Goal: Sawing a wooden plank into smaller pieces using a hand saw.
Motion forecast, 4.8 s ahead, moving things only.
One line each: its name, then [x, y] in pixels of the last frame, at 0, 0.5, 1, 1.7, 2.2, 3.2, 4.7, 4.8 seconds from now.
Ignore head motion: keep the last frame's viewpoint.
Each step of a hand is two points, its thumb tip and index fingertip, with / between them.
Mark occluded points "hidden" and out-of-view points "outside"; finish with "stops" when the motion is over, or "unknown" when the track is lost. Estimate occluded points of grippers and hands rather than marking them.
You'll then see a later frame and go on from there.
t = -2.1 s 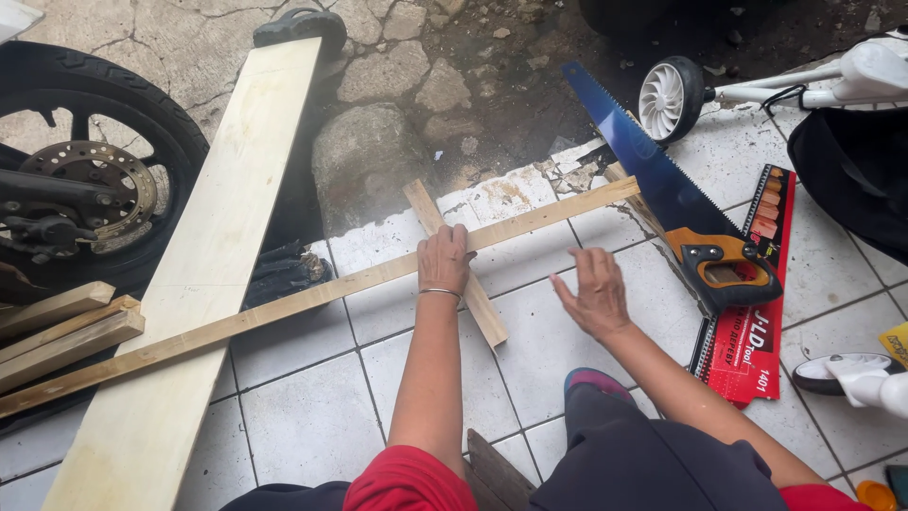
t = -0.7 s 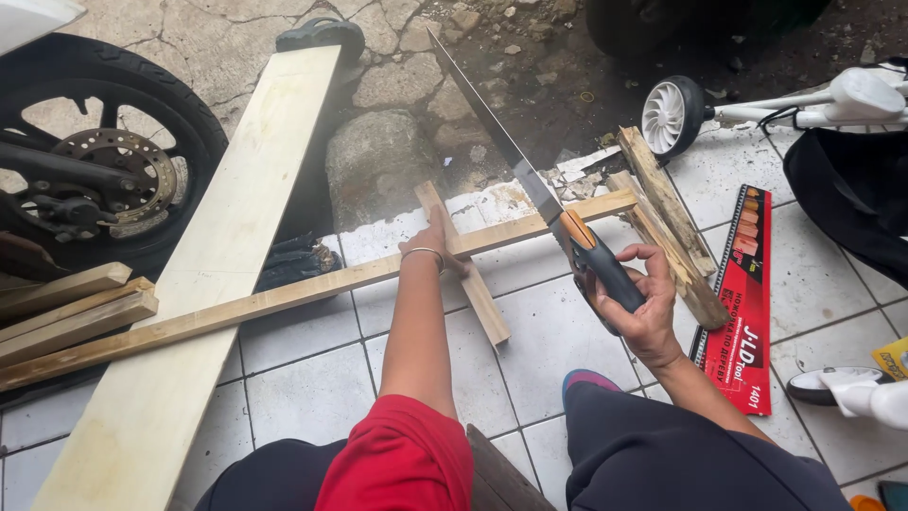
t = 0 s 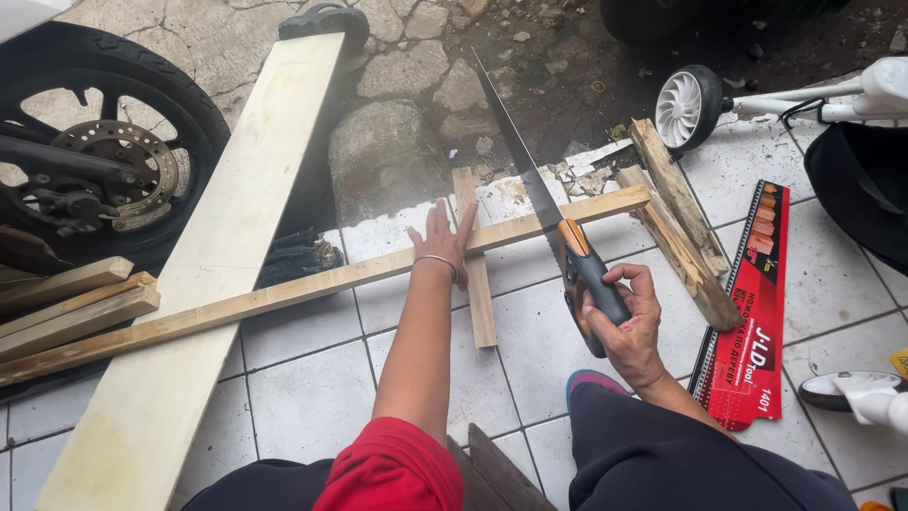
hand saw with black and orange handle: [555, 224] [543, 230] [539, 228] [545, 215] [547, 224] [565, 261] [561, 260] [545, 237]
short wooden block: [474, 258] [478, 262] [475, 264] [480, 227] stops
long narrow wooden strip: [329, 282] [329, 285] [328, 290] [341, 287] [337, 290] [347, 297] [335, 291] [335, 285]
left hand: [468, 291]/[470, 203] [478, 312]/[476, 223] [505, 256]/[481, 225] [525, 251]/[499, 232] [540, 239]/[504, 231] [527, 239]/[500, 235] stops
right hand: [590, 307]/[610, 279] [585, 309]/[599, 282] [573, 303]/[595, 261] [580, 243]/[585, 249] [579, 275]/[581, 281] [589, 332]/[588, 332] [593, 348]/[590, 345] [575, 318]/[575, 319]

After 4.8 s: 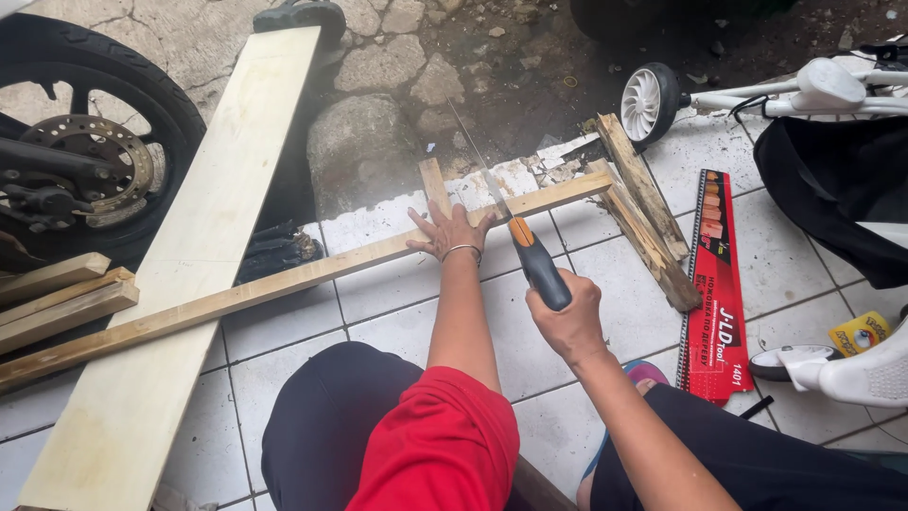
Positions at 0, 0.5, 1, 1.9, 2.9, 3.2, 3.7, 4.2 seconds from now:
hand saw with black and orange handle: [511, 220] [521, 241] [528, 239] [521, 221] [521, 238] [531, 245] [513, 221] [511, 223]
right hand: [541, 298]/[541, 299] [552, 324]/[552, 320] [565, 323]/[562, 324] [551, 292]/[554, 298] [555, 323]/[557, 327] [571, 326]/[570, 321] [542, 286]/[552, 294] [552, 298]/[560, 307]

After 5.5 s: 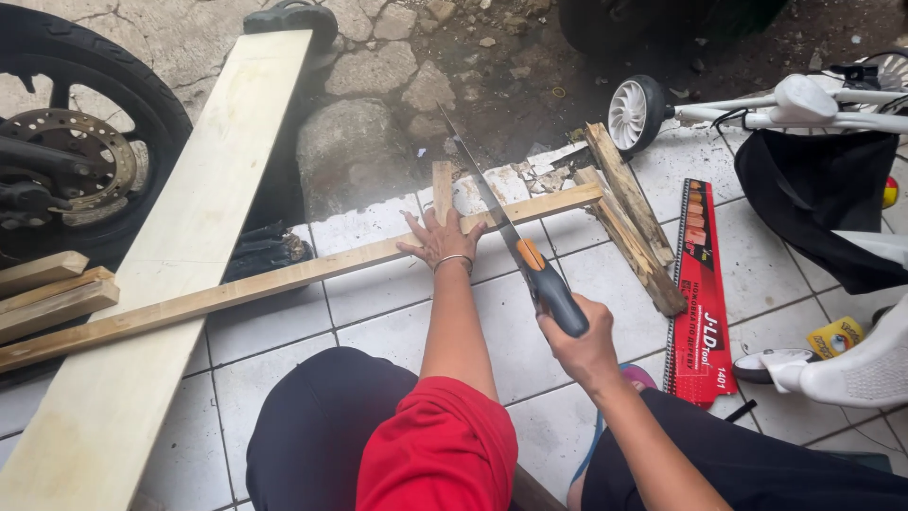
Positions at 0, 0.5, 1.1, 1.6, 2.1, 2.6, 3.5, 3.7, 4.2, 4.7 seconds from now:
hand saw with black and orange handle: [514, 238] [536, 256] [513, 214] [522, 238] [512, 233] [549, 238] [524, 247] [517, 236] [507, 231] [523, 245]
short wooden block: [443, 200] [443, 200] [443, 200] [443, 200] [443, 200] [459, 247] [442, 229] [442, 208] stops
long narrow wooden strip: [305, 273] [322, 265] [301, 277] [309, 279] [295, 275] [278, 282] [278, 287] [288, 283] [299, 280] [306, 285]
left hand: [490, 229]/[466, 221] [496, 227]/[472, 220] [496, 230]/[473, 223] [488, 227]/[463, 216] [492, 229]/[465, 216] [475, 293]/[419, 267] [483, 258]/[441, 248] [493, 240]/[472, 214] [493, 238]/[469, 225] [486, 235]/[468, 223]
right hand: [552, 322]/[552, 323] [575, 342]/[571, 337] [531, 271]/[534, 278] [552, 309]/[552, 315] [539, 308]/[541, 309] [573, 310]/[580, 321] [553, 323]/[552, 328] [544, 318]/[544, 323] [534, 308]/[534, 312] [553, 320]/[550, 323]

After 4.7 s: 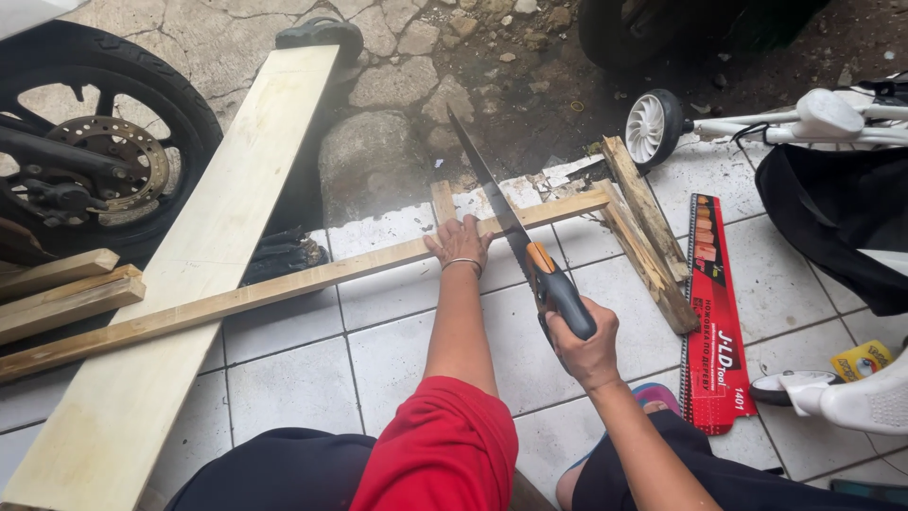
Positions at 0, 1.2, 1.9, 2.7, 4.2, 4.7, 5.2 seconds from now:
hand saw with black and orange handle: [521, 241] [515, 240] [516, 240] [512, 238] [512, 227] [508, 220] [506, 215]
right hand: [549, 315]/[546, 318] [538, 320]/[536, 319] [536, 318]/[532, 312] [536, 316]/[536, 313] [541, 300]/[542, 306] [533, 293]/[534, 301] [529, 286]/[530, 295]

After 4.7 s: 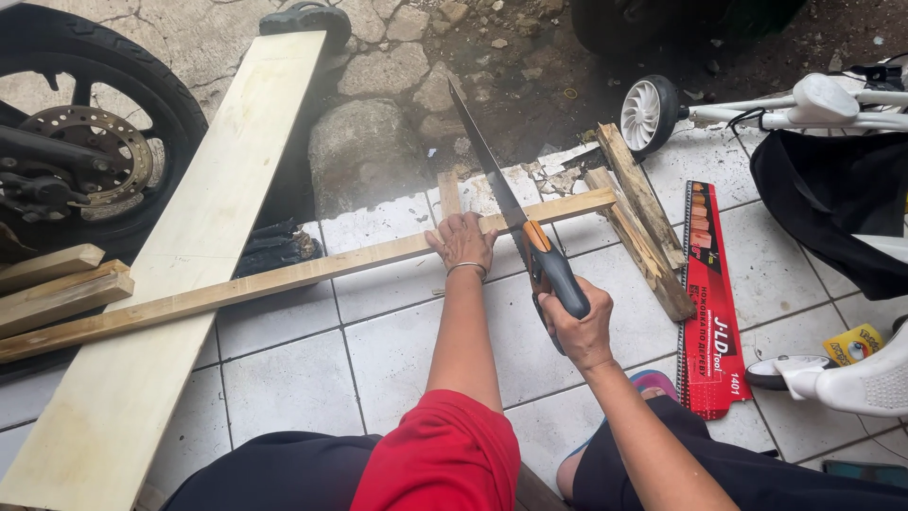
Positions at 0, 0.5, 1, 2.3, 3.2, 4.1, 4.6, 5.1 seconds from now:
hand saw with black and orange handle: [518, 221] [516, 216] [524, 230] [521, 242] [510, 217] [508, 202] [521, 227] [524, 234]
right hand: [544, 295]/[545, 303] [540, 288]/[541, 297] [555, 310]/[558, 321] [553, 321]/[552, 326] [530, 285]/[529, 290] [533, 266]/[535, 276] [547, 310]/[547, 315] [550, 318]/[552, 324]

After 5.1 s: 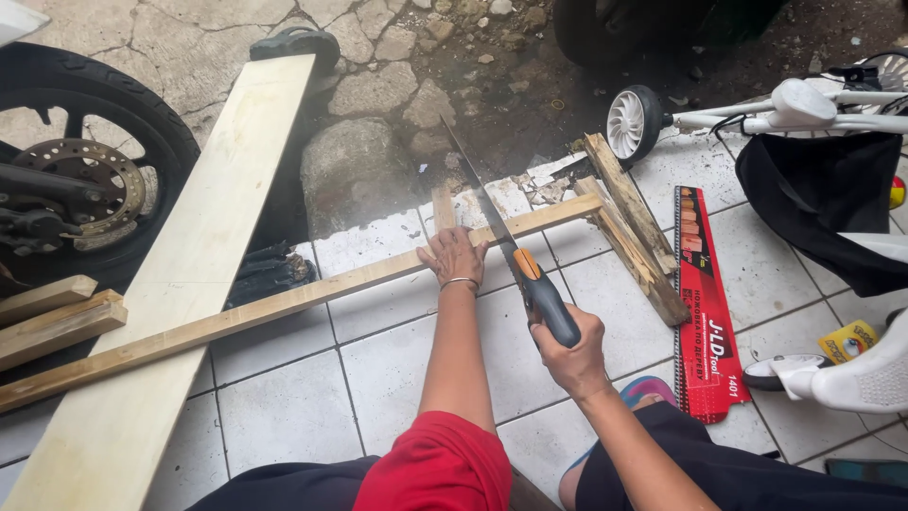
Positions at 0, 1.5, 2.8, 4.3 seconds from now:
right hand: [537, 326]/[539, 332] [536, 303]/[535, 309] [538, 325]/[539, 331] [531, 303]/[534, 309]

